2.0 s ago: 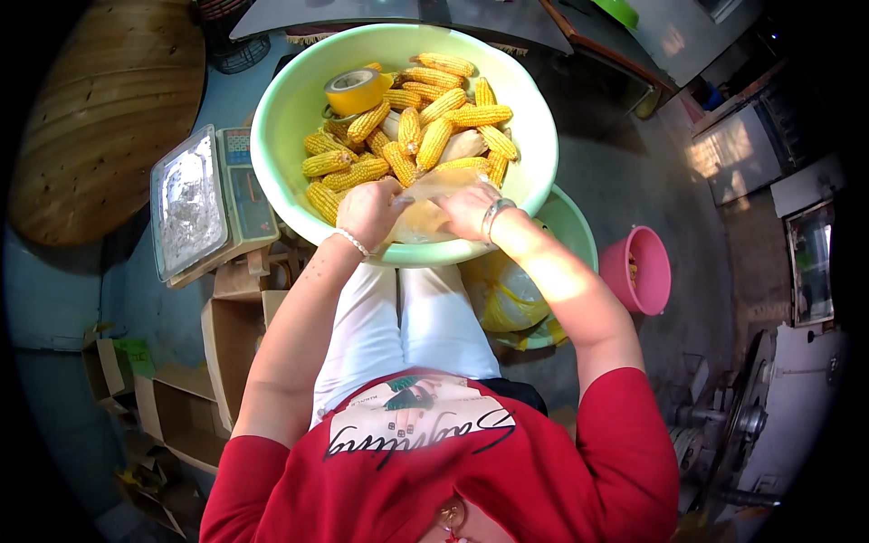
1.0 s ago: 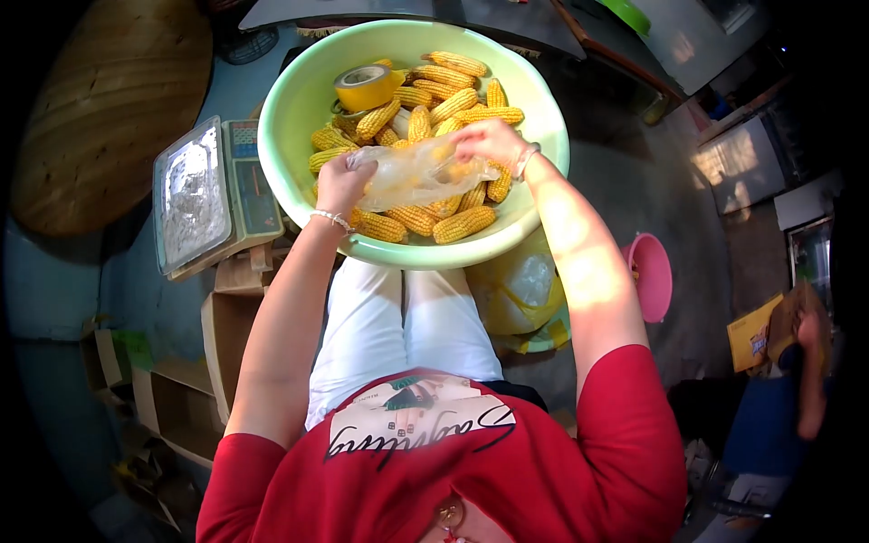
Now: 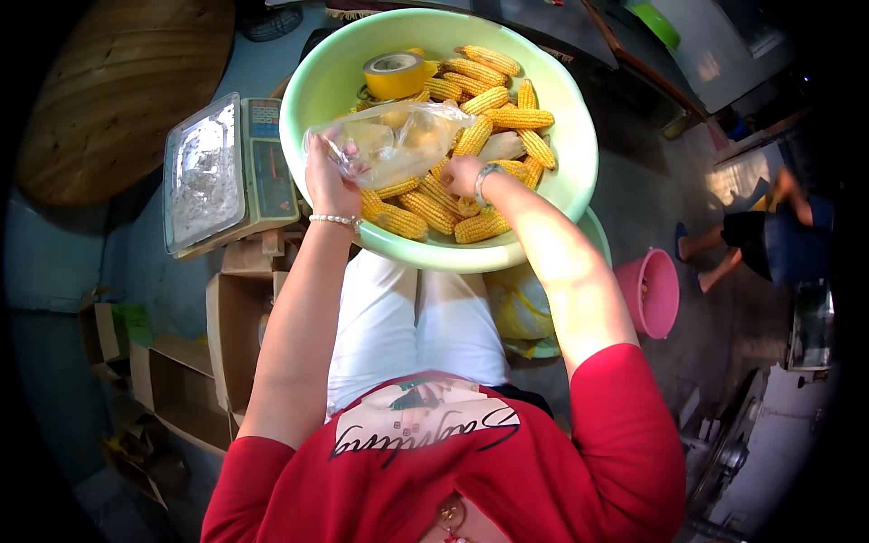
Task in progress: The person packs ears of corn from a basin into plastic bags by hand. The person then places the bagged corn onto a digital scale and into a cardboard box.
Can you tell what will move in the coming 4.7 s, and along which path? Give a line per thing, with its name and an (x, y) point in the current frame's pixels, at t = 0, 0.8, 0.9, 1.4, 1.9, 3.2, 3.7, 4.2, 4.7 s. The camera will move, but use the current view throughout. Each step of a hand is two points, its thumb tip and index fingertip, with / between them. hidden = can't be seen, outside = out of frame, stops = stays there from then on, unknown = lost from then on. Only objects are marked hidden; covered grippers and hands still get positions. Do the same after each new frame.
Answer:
clear plastic bag: (391, 144) (396, 134) (393, 130) (404, 150) (414, 150) (435, 209) (420, 199) (439, 199) (443, 197)
yellow ear of corn: hidden hidden hidden hidden hidden (440, 161) (411, 192) (437, 197) (440, 202)
left hand: (312, 135)/(337, 127) (325, 135)/(352, 131) (328, 136)/(354, 132) (336, 135)/(358, 134) (342, 133)/(364, 133) (392, 157)/(390, 166) (391, 159)/(387, 168) (396, 160)/(390, 167) (400, 145)/(395, 147)
right hand: (448, 183)/(444, 179) (418, 177)/(416, 161) (418, 178)/(417, 163) (424, 184)/(420, 169) (426, 188)/(421, 174) (437, 185)/(434, 145) (422, 203)/(421, 187) (487, 205)/(487, 170) (492, 149)/(485, 141)

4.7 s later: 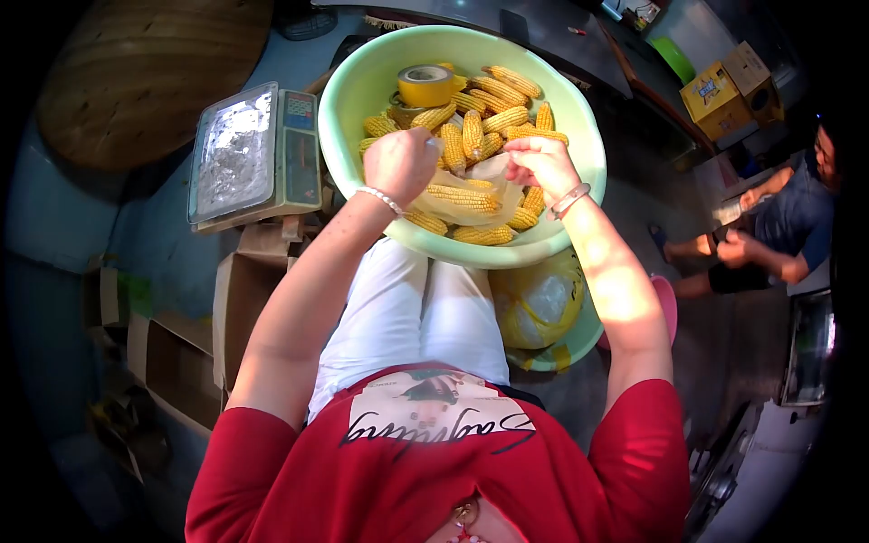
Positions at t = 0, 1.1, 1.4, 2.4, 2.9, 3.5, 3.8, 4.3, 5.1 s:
clear plastic bag: (464, 194) (471, 174) (422, 119) (223, 140) (229, 142) (237, 139) (234, 139) (230, 146) (230, 146)
yellow ear of corn: (462, 198) (456, 194) (420, 149) (229, 149) (238, 138) (249, 136) (247, 140) stops
left hand: (432, 143)/(427, 146) (487, 93)/(483, 79) outside (193, 89)/(194, 84) (246, 161)/(231, 163) (253, 157)/(236, 162) (238, 157)/(215, 159) (222, 240)/(225, 242) (230, 265)/(235, 265)
right hand: (512, 156)/(505, 150) (527, 125)/(544, 91) (511, 169)/(517, 148) (466, 221)/(461, 216) stops

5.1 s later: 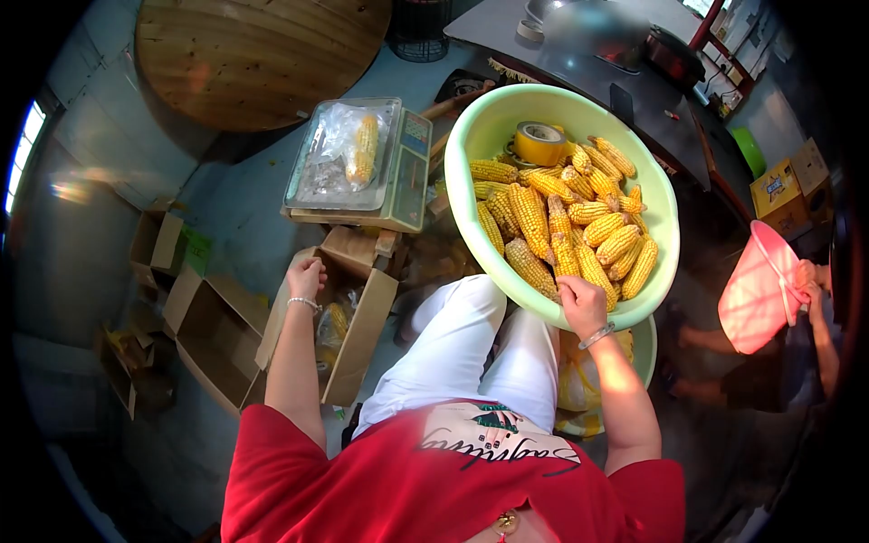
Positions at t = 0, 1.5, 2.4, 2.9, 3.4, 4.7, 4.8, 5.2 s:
clear plastic bag: (349, 147) (351, 140) (359, 140) (421, 109) (551, 160) (580, 285) stops
yellow ear of corn: (364, 148) (364, 148) (363, 154) (408, 135) (538, 186) (565, 287) stops
left hand: (319, 259)/(322, 261) (322, 138)/(305, 136) (346, 90)/(346, 90) (438, 29)/(433, 40) (589, 87)/(581, 94) (608, 252)/(620, 247) (614, 258)/(624, 256) (606, 253)/(625, 208)
right hand: (565, 286)/(560, 280) (562, 286)/(559, 279) (562, 284)/(559, 279) (566, 284)/(562, 280) (571, 282)/(567, 277) (608, 255)/(597, 248) (598, 259)/(587, 254) (596, 247)/(580, 256)

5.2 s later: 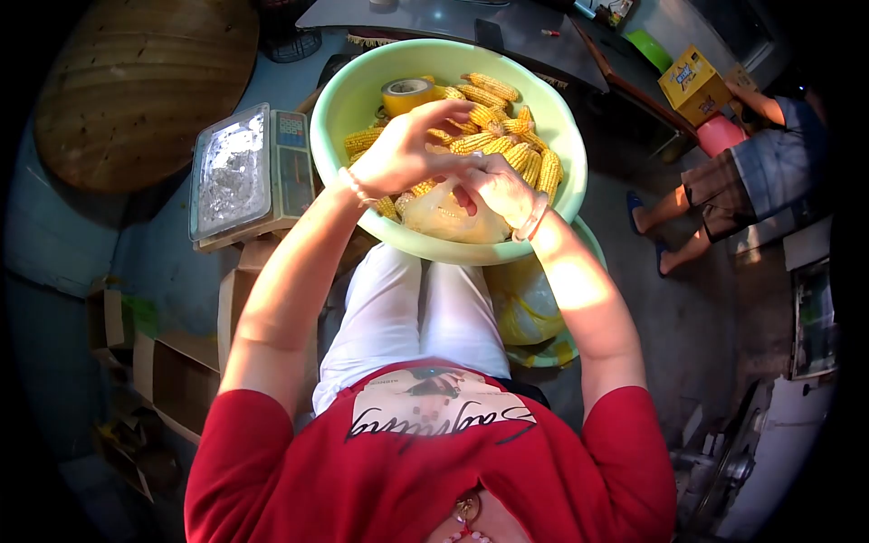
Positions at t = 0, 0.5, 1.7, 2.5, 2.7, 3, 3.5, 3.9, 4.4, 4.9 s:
clear plastic bag: (455, 214) (447, 215) (450, 214) (451, 202) (426, 170) (304, 186) (220, 300) (244, 330) (260, 307) (280, 322)
yellow ear of corn: (455, 223) (447, 225) (451, 222) (451, 219) (429, 186) (320, 197) (233, 307) (254, 332) (270, 305) (287, 320)
left hand: (464, 171)/(472, 120) (432, 180)/(447, 170) (445, 183)/(446, 163) (460, 174)/(454, 185) (425, 138)/(426, 148) (287, 128)/(294, 135) (218, 280)/(220, 292) (237, 319)/(242, 323) (252, 306)/(255, 305) (284, 326)/(281, 326)
right hand: (456, 169)/(446, 185) (461, 191)/(460, 195) (453, 180)/(449, 175) (508, 204)/(504, 203) (504, 210)/(501, 209) (499, 213)/(497, 212) (500, 214)/(498, 212) stops

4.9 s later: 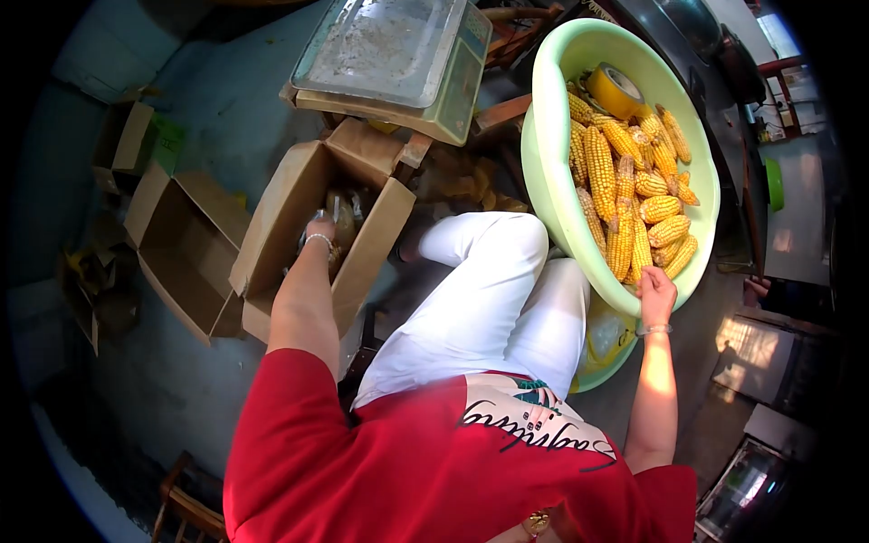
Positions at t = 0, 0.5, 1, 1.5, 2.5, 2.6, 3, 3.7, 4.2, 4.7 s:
clear plastic bag: hidden hidden hidden hidden hidden hidden (607, 329) (640, 349) (688, 349) (677, 306)
left hand: (335, 224)/(331, 222) (332, 218)/(328, 217) (336, 246)/(324, 247) (328, 214)/(321, 209) (642, 244)/(639, 238) (643, 248)/(640, 242) (645, 262)/(642, 255) (644, 266)/(641, 260) (673, 380)/(684, 329) (666, 302)/(676, 279)
right hand: (643, 273)/(640, 269) (643, 273)/(641, 269) (643, 272)/(641, 269) (644, 273)/(643, 268) (684, 310)/(685, 304) (678, 325)/(681, 318) (597, 331)/(604, 329) (665, 345)/(662, 345) (718, 338)/(716, 333) (717, 323)/(722, 299)

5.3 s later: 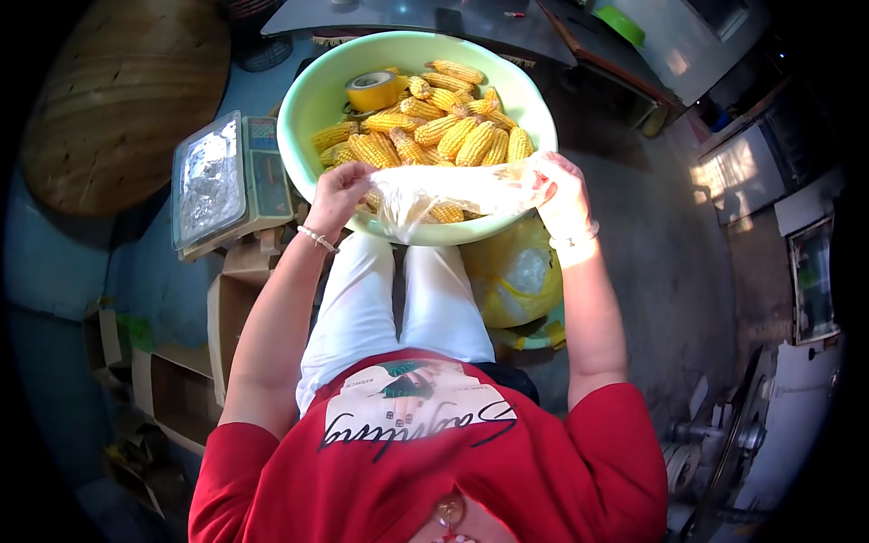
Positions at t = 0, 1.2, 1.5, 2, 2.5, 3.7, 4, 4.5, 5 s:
clear plastic bag: (448, 190) (434, 175) (434, 202) (425, 186) (426, 162) (403, 180) (405, 179) (421, 188) (426, 176)
yellow ear of corn: (392, 122) (392, 122) (392, 122) (392, 122) (392, 122) (377, 119) (379, 120) (412, 139) (412, 196)
left hand: (371, 183)/(373, 174) (388, 163)/(390, 165) (400, 190)/(397, 194) (384, 197)/(374, 202) (404, 181)/(391, 187) (401, 191)/(385, 201) (398, 184)/(385, 195) (387, 171)/(386, 173) (389, 177)/(390, 178)
right hand: (546, 157)/(535, 161) (491, 172)/(492, 145) (432, 206)/(431, 198) (430, 187)/(424, 170) (422, 187)/(415, 185) (379, 123)/(384, 104) (381, 121)/(380, 112) (415, 154)/(392, 138) (416, 208)/(409, 195)

